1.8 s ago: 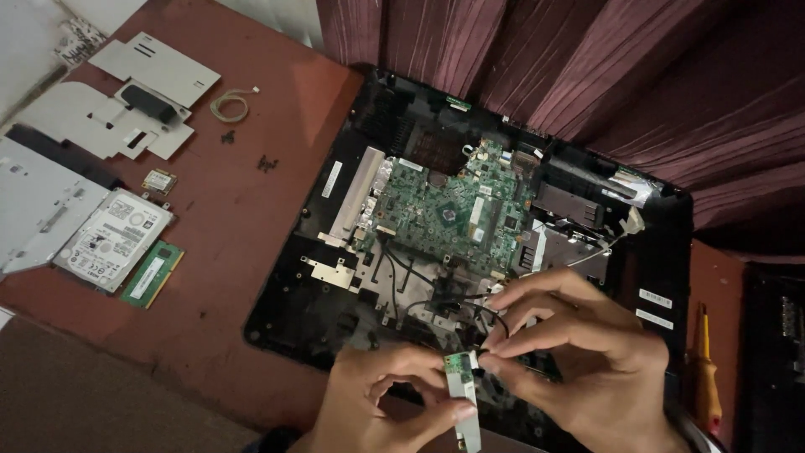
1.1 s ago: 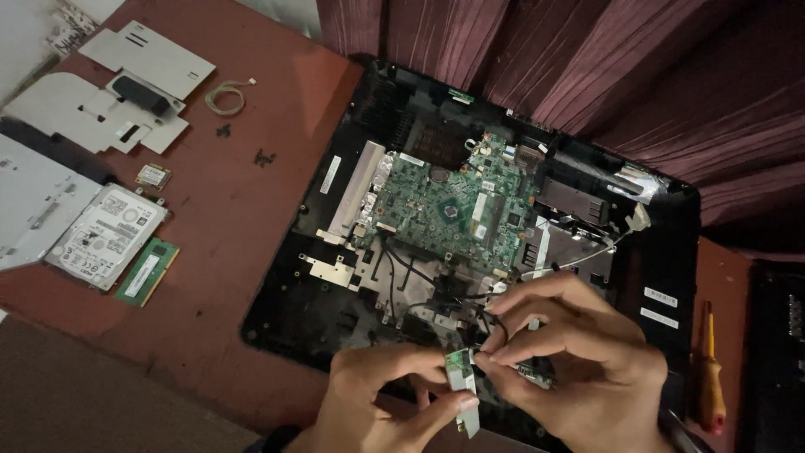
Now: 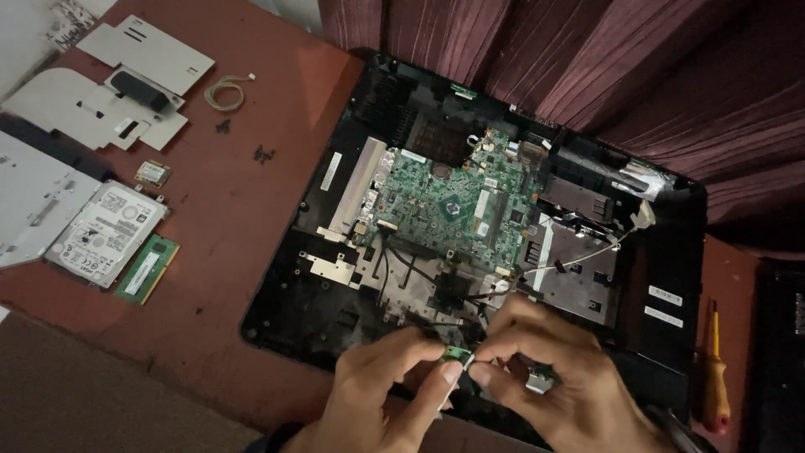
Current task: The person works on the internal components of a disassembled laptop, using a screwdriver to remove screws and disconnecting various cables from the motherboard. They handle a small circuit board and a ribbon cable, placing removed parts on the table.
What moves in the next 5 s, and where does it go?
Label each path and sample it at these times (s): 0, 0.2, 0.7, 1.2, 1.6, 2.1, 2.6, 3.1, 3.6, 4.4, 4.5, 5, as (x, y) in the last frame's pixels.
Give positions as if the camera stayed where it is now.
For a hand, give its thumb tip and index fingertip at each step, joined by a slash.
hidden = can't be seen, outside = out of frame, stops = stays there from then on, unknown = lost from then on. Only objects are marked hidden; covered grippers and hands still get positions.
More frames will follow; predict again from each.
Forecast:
narrow green circuit board with grey cover: (453, 375) (453, 375) (399, 395) (386, 338) (422, 267) (424, 293) (546, 306) (623, 374) (577, 284) (414, 306) stops
black cable with white plug: (470, 315) (469, 314) (424, 304) (438, 244) (349, 195) (396, 231) (444, 267) hidden hidden (453, 278) (452, 274) (444, 268)
left hand: (450, 362)/(450, 367) (450, 364)/(452, 364) (396, 369)/(405, 362) (372, 311)/(365, 267) (420, 231)/(432, 221) (406, 299)/(400, 264) (321, 233)/(359, 233) (512, 331)/(530, 316) (516, 197)/(539, 202) (387, 285)/(395, 287) (364, 302)/(373, 295) (173, 110)/(172, 110)
right hand: (472, 372)/(471, 363) (471, 369)/(469, 365) (451, 377)/(462, 275) (504, 260)/(491, 232) (451, 303)/(463, 269) (439, 334)/(444, 311) (597, 364)/(601, 325) (689, 429)/(700, 400) (607, 336)/(620, 314) (432, 338)/(436, 337) (429, 334)/(429, 328) (428, 342)/(429, 332)

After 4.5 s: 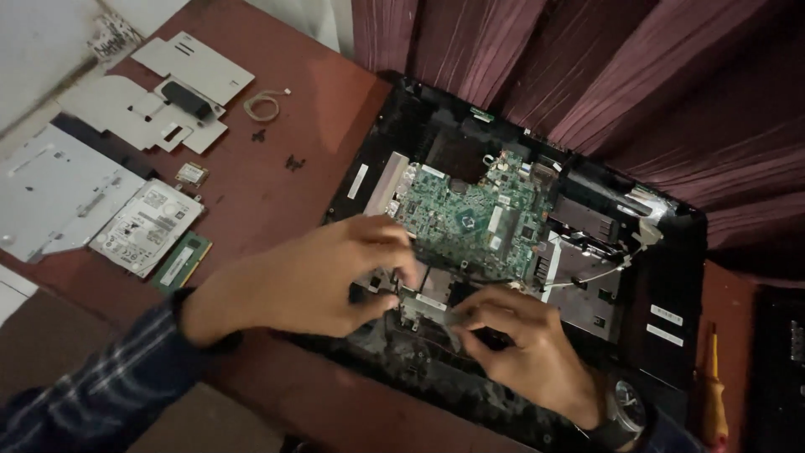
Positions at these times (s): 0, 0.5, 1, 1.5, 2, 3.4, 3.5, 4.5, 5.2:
narrow green circuit board with grey cover: (430, 308) (429, 309) (429, 311) (439, 313) (465, 325) stops
coiled pale cable with white connectors: (262, 107) (262, 107) (275, 105) (265, 119) (259, 45) (569, 326) (568, 323) (567, 329) (575, 326)
left hand: (396, 298)/(404, 293) (230, 118)/(228, 118) (273, 114)/(273, 103) (247, 102)/(237, 92) (256, 40)/outside (553, 318)/(553, 301) (555, 318)/(554, 310) (561, 326)/(554, 332) (553, 321)/(548, 326)
right hand: (450, 334)/(450, 328) (450, 341)/(450, 331) (461, 345)/(450, 335) (486, 365)/(486, 356) (544, 371)/(546, 359) (584, 346)/(610, 309) (584, 344)/(608, 306) (587, 335)/(608, 298) (617, 333)/(633, 303)

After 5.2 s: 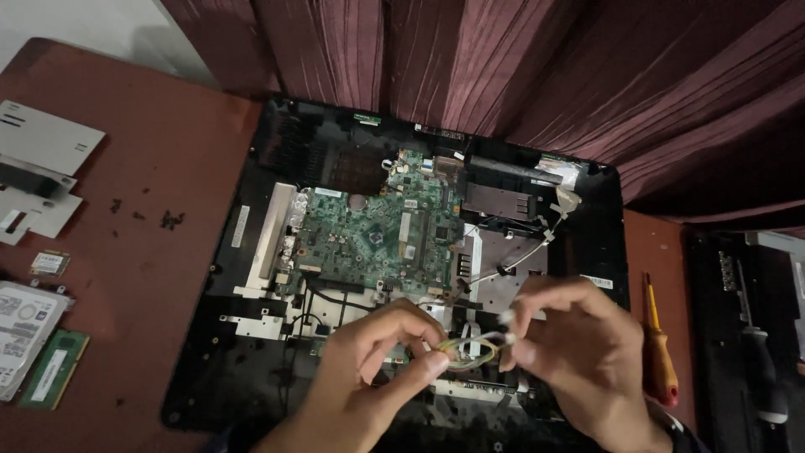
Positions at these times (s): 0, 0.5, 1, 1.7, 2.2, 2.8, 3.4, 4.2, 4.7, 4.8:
coiled pale cable with white connectors: (470, 351) (470, 349) (452, 347) (460, 354) (463, 314) (483, 409) (460, 382) (462, 374) (441, 373) (440, 384)
left hand: (445, 352)/(449, 353) (449, 352)/(458, 352) (442, 352)/(449, 346) (446, 364)/(439, 350) (438, 346)/(443, 332) (455, 367)/(470, 349) (459, 381)/(453, 340) (455, 376)/(447, 352) (358, 378)/(388, 345) (354, 377)/(390, 344)
right hand: (512, 350)/(518, 315) (481, 345)/(477, 311) (466, 364)/(460, 346) (478, 343)/(475, 321) (516, 328)/(504, 270) (481, 365)/(474, 344) (466, 382)/(459, 367) (473, 381)/(466, 360) (472, 388)/(473, 364) (473, 398)/(471, 372)

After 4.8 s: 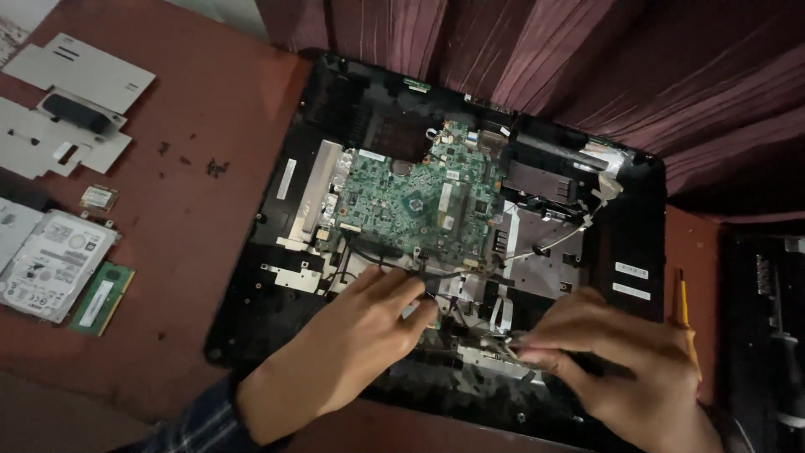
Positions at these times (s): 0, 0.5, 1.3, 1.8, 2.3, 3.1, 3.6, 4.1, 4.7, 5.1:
narrow green circuit board with grey cover: (421, 315) (402, 319) (363, 320) (361, 315) (361, 317) (357, 318) (362, 310) stops
coiled pale cable with white connectors: (488, 346) (455, 350) (384, 357) (390, 355) (389, 357) (400, 333) (396, 324) stops
left hand: (387, 338)/(426, 310) (390, 337)/(423, 315) (389, 341)/(402, 288) (390, 338)/(405, 286) (396, 343)/(397, 291) (394, 337)/(401, 286) (393, 334)/(399, 287) (401, 337)/(406, 301) stops
right hand: (520, 363)/(522, 336) (473, 364)/(469, 347) (420, 334)/(415, 329) (423, 329)/(421, 316) (421, 326)/(420, 324) (398, 335)/(405, 327) (416, 332)/(433, 295) (398, 328)/(405, 311) (393, 321)/(396, 304) (397, 324)/(398, 303)

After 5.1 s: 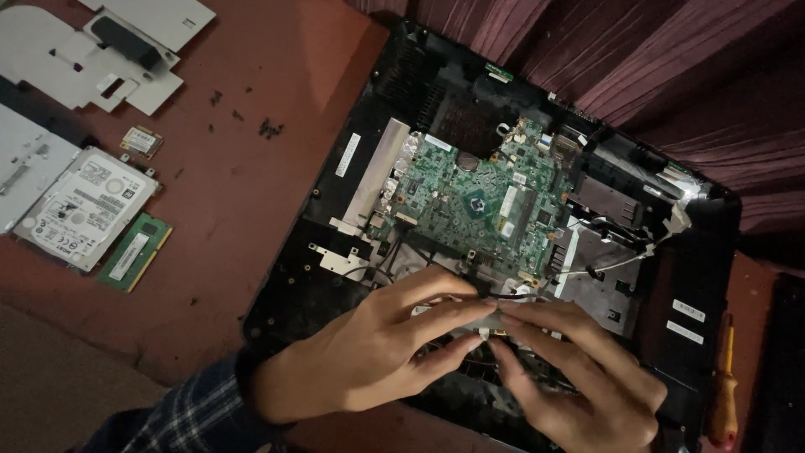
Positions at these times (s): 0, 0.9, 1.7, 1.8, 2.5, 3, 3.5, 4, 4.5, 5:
left hand: (477, 343)/(490, 310) (473, 343)/(476, 342) (466, 352)/(484, 340) (465, 352)/(485, 339) (475, 346)/(474, 346) (470, 347)/(473, 344) (476, 348)/(472, 334) (473, 348)/(473, 345) stops
right hand: (489, 337)/(493, 315) (489, 345)/(493, 317) (493, 349)/(493, 313) (489, 346)/(493, 313) (483, 345)/(492, 322) (489, 369)/(491, 320) (482, 353)/(487, 320) (497, 390)/(489, 317) (500, 391)/(492, 320) (512, 399)/(479, 331)

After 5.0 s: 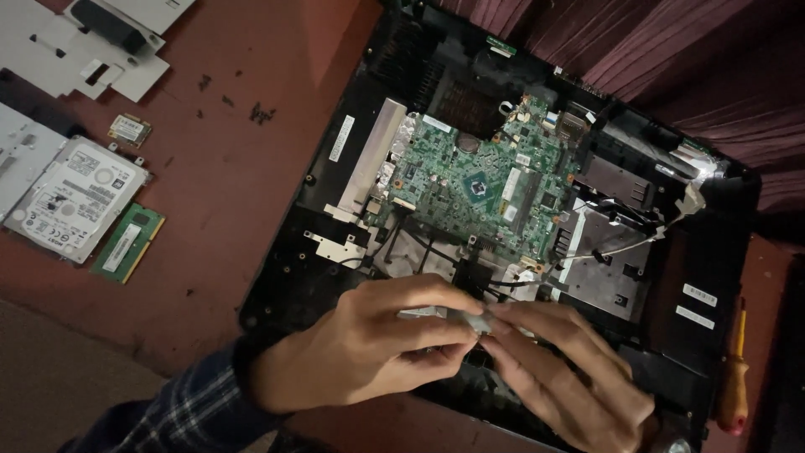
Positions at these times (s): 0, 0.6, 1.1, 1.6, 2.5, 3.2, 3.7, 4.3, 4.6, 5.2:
narrow green circuit board with grey cover: (450, 316) (454, 309) (448, 309) (445, 315) (428, 361) (413, 400) (409, 390) (430, 383) (435, 355) (478, 298)
coiled pale cable with white connectors: (478, 335) (468, 333) (427, 354) (470, 349) (483, 329) (459, 314) (460, 320) (490, 325) (496, 331) (487, 332)
black cable with white plug: (498, 283) hidden hidden hidden (465, 287) (456, 281) (456, 285) (465, 277) (474, 281) (453, 249)
left hand: (471, 349)/(474, 344) (475, 322)/(461, 318) (467, 325)/(481, 278) (476, 330)/(486, 315) (472, 337)/(479, 322) (465, 359)/(469, 336) (469, 363)/(477, 338) (465, 343)/(492, 328) (471, 359)/(498, 323) (462, 301)/(485, 266)
right hand: (511, 396)/(476, 325) (478, 350)/(492, 300) (490, 328)/(493, 318) (489, 341)/(486, 329) (482, 347)/(480, 334) (488, 353)/(482, 333) (490, 346)/(488, 336) (489, 351)/(501, 334) (495, 348)/(515, 330) (494, 337)/(502, 329)

